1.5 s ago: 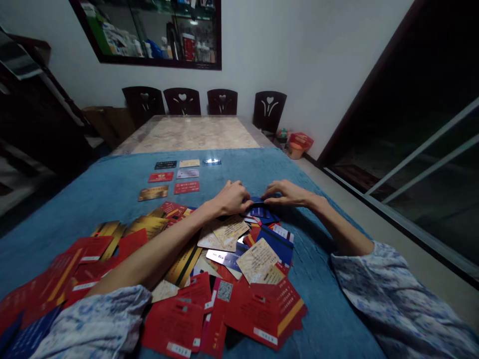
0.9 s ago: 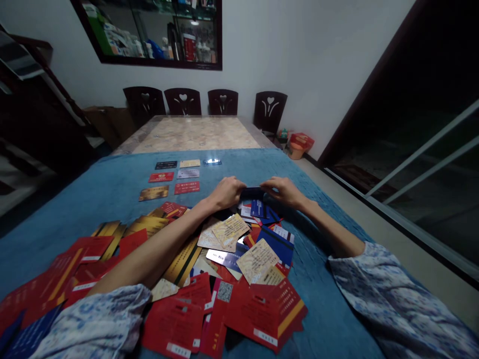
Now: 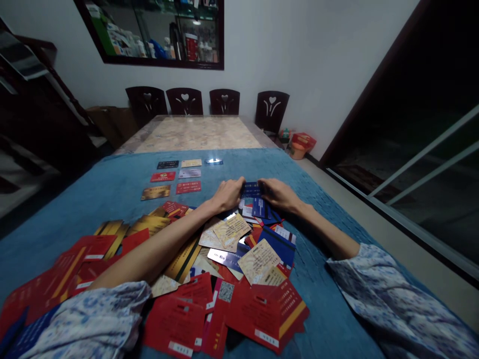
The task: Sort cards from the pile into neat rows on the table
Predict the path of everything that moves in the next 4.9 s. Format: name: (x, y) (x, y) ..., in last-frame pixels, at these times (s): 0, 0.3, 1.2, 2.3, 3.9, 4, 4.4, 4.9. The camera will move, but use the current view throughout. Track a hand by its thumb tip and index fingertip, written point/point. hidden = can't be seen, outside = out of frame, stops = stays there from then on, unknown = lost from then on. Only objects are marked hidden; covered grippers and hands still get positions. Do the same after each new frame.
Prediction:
blue card with white text: (251, 188) (251, 188) (246, 187) (227, 176) (215, 161) stops
left hand: (237, 194)/(244, 186) (238, 195)/(244, 185) (235, 195)/(237, 189) (218, 184)/(218, 180) (207, 169)/(209, 166) stops
right hand: (264, 196)/(256, 184) (263, 196)/(255, 183) (256, 195)/(251, 187) (239, 183)/(235, 178) (225, 167)/(222, 163) stops

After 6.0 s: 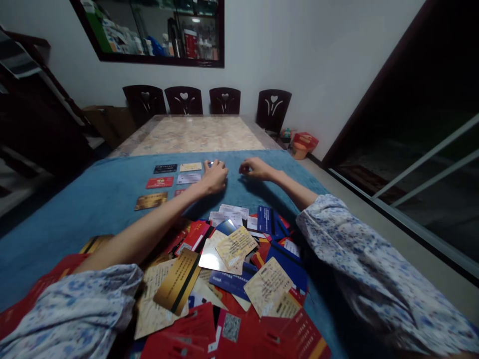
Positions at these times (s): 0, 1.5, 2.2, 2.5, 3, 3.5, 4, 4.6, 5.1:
blue card with white text: (265, 219) (267, 217) (271, 214) (267, 210) (263, 206) (262, 204) (260, 196) (255, 193) (252, 192)
left hand: (223, 180)/(227, 177) (269, 228)/(257, 226) (275, 230)/(265, 214) (259, 217)/(259, 215) (255, 214)/(251, 215) (253, 213)/(253, 214) (248, 199)/(255, 200) (241, 197)/(251, 191) (238, 197)/(248, 188)
right hand: (247, 173)/(239, 175) (269, 212)/(259, 210) (277, 212)/(261, 205) (278, 211)/(261, 204) (272, 212)/(260, 207) (275, 207)/(261, 206) (269, 196)/(262, 198) (268, 193)/(260, 187) (265, 198)/(256, 183)

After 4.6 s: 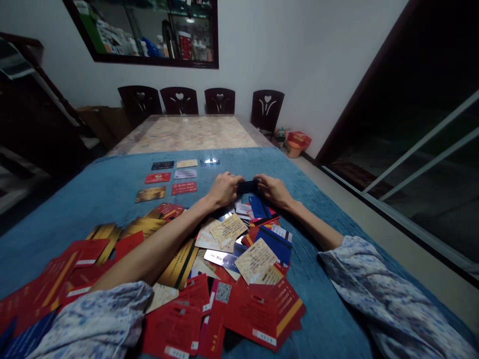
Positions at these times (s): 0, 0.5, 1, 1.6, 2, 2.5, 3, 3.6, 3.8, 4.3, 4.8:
blue card with white text: (248, 186) (246, 186) (244, 186) (243, 184) (234, 180) (224, 172) (215, 164) (210, 161) stops
left hand: (234, 189)/(244, 184) (231, 190)/(240, 181) (235, 193)/(237, 186) (232, 193)/(233, 189) (224, 188)/(224, 184) (214, 180)/(216, 176) (207, 173)/(208, 169) (201, 169)/(203, 166) stops
right hand: (259, 186)/(252, 181) (257, 191)/(249, 177) (254, 192)/(249, 178) (253, 192)/(248, 181) (246, 187)/(241, 179) (235, 180)/(233, 175) (227, 172)/(224, 167) (220, 167)/(217, 161) (219, 167)/(217, 161) (219, 167)/(217, 165) (220, 167)/(217, 166)

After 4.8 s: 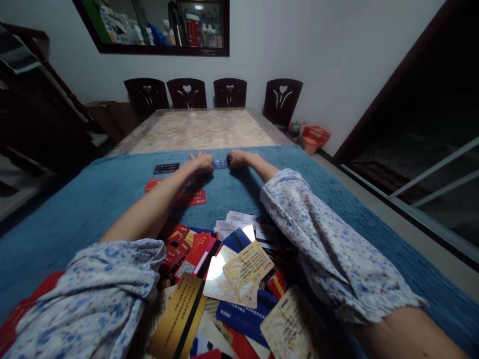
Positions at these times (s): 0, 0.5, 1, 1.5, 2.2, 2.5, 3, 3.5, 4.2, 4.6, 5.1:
blue card with white text: (285, 229) (285, 229) (285, 229) (285, 229) (285, 229) (285, 229) (289, 229) (286, 227) (277, 222) stops
left hand: (208, 171)/(211, 168) (209, 172)/(211, 167) (211, 170)/(214, 165) (216, 175)/(222, 171) (233, 194)/(241, 189) (253, 210)/(259, 207) (273, 233)/(281, 236) (286, 245)/(277, 244) (283, 240)/(266, 227) (275, 232)/(266, 224) (270, 224)/(267, 222)
right hand: (231, 170)/(228, 167) (231, 170)/(227, 164) (235, 164)/(230, 158) (253, 171)/(250, 173) (275, 197)/(270, 202) (289, 207)/(276, 213) (300, 219)/(271, 221) (298, 219)/(272, 218) (286, 220)/(273, 215) (284, 222)/(273, 214) (284, 217)/(275, 215)

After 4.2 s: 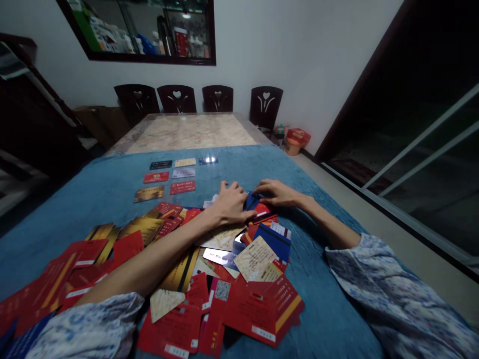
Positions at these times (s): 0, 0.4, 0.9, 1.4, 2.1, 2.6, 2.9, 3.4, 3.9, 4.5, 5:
blue card with white text: (252, 201) (251, 200) (251, 199) (249, 192) (246, 187) (245, 186) (245, 186) (244, 186) (236, 184) (221, 174) (215, 165)
left hand: (256, 213)/(244, 206) (250, 208)/(244, 204) (247, 202)/(245, 202) (241, 191)/(244, 196) (232, 191)/(242, 185) (234, 194)/(240, 181) (236, 195)/(238, 181) (234, 194)/(236, 182) (226, 193)/(228, 184) (210, 181)/(214, 173) (207, 173)/(210, 166)
right hand: (260, 201)/(251, 197) (258, 202)/(250, 197) (257, 197)/(251, 197) (256, 189)/(251, 190) (257, 191)/(250, 182) (255, 194)/(247, 178) (253, 195)/(248, 177) (251, 193)/(247, 179) (244, 192)/(239, 179) (230, 181)/(226, 170) (224, 172)/(220, 163)

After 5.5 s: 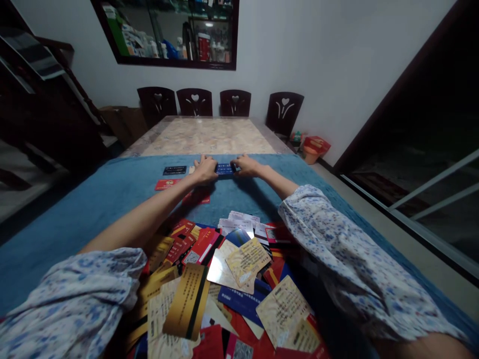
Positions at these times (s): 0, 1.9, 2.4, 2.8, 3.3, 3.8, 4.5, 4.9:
right hand: (235, 175)/(231, 167) (237, 173)/(231, 168) (242, 173)/(235, 168) (253, 180)/(245, 181) (257, 202)/(252, 206) (258, 241)/(253, 239) (261, 264)/(249, 250) (260, 263)/(248, 248)

